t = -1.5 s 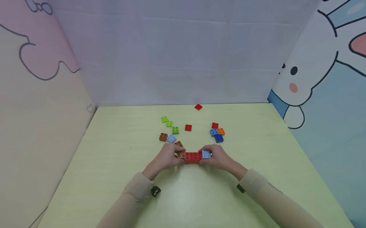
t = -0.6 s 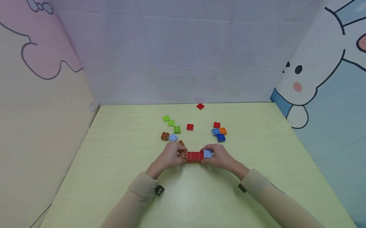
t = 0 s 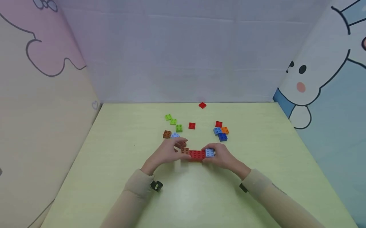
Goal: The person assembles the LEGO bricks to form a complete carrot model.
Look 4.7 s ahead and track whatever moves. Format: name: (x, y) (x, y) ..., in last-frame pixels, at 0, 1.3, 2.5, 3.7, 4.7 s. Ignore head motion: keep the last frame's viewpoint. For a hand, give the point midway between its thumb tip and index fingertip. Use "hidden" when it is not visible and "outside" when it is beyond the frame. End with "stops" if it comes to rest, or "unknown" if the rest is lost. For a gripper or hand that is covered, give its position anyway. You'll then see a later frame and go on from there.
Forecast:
brown square brick: (167, 134) (167, 136) (193, 145) (193, 152) (193, 153)
left hand: (187, 148) (169, 137) (195, 146) (195, 154) (194, 155)

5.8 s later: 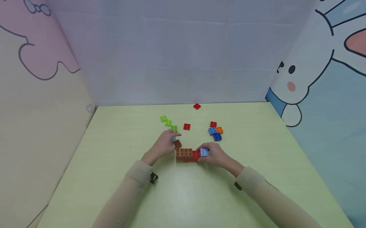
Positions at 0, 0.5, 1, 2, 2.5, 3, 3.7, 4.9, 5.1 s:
brown square brick: (178, 144) (178, 146) (177, 144) (181, 140) (193, 146) (196, 150) stops
left hand: (176, 140) (178, 146) (176, 145) (182, 141) (195, 148) (197, 151) (197, 154) stops

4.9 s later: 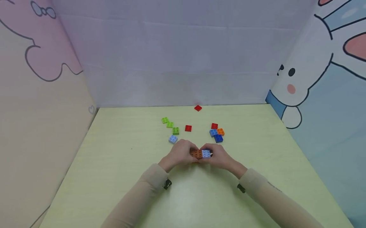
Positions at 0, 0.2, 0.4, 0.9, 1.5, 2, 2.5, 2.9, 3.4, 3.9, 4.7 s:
pale blue square brick: (173, 139) (173, 139) (173, 139) (173, 139) (173, 139) (173, 139) (173, 139) (175, 140) (181, 147) (184, 151) (186, 151)
left hand: (198, 156) (199, 157) (198, 157) (192, 143) (172, 137) (174, 138) (173, 140) (176, 140) (183, 148) (186, 152) (187, 152)

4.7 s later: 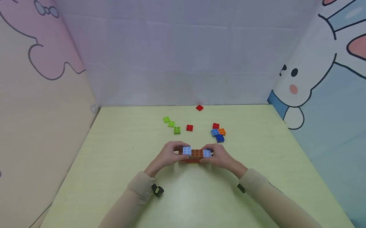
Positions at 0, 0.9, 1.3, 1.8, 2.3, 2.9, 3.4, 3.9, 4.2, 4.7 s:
dark blue square brick: (220, 138) (220, 138) (220, 138) (220, 138) (220, 138) (220, 138) (220, 137) (219, 139) (214, 137) (203, 145)
right hand: (198, 156) (199, 156) (198, 156) (198, 156) (198, 156) (216, 137) (218, 139) (217, 138) (211, 137) (199, 145)

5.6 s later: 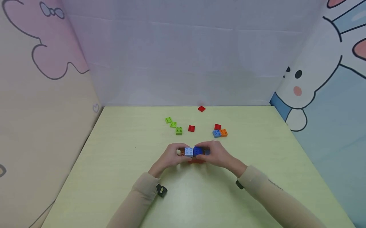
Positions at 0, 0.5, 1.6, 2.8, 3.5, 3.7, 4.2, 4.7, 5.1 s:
right hand: (194, 153) (195, 154) (194, 155) (194, 155) (208, 142) (218, 135) (222, 134) stops

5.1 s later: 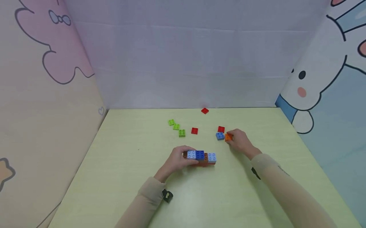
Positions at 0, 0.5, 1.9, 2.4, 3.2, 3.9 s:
orange square brick: (228, 137) (225, 136) (209, 153) stops
right hand: (226, 138) (223, 137) (206, 155) (205, 157) stops

